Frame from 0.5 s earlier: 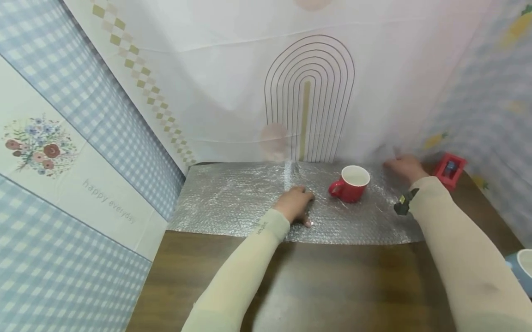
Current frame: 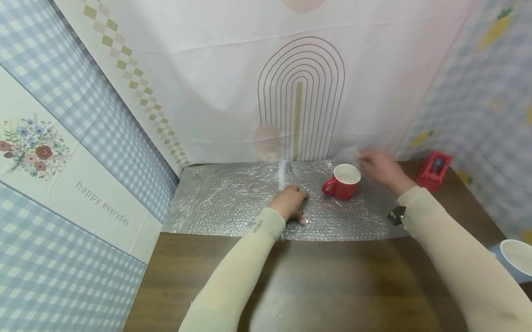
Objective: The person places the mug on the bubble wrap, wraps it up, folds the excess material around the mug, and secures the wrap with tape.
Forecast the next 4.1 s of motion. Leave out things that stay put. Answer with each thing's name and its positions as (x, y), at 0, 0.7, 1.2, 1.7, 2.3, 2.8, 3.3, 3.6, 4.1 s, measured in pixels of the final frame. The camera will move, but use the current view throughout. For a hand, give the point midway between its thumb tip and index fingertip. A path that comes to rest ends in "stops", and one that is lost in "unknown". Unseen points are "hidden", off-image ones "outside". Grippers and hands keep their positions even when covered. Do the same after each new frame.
bubble wrap sheet: (343, 205) (342, 206) (341, 207) (340, 206) (347, 198) (350, 193) (352, 195) (347, 195) (345, 193)
left hand: (309, 210) (309, 211) (298, 197) (292, 227) (324, 182) (340, 165) (340, 165) (317, 164) (312, 164)
right hand: (359, 160) (351, 173) (353, 175) (353, 175) (352, 175) (362, 168) (351, 171) (350, 182) (351, 181)

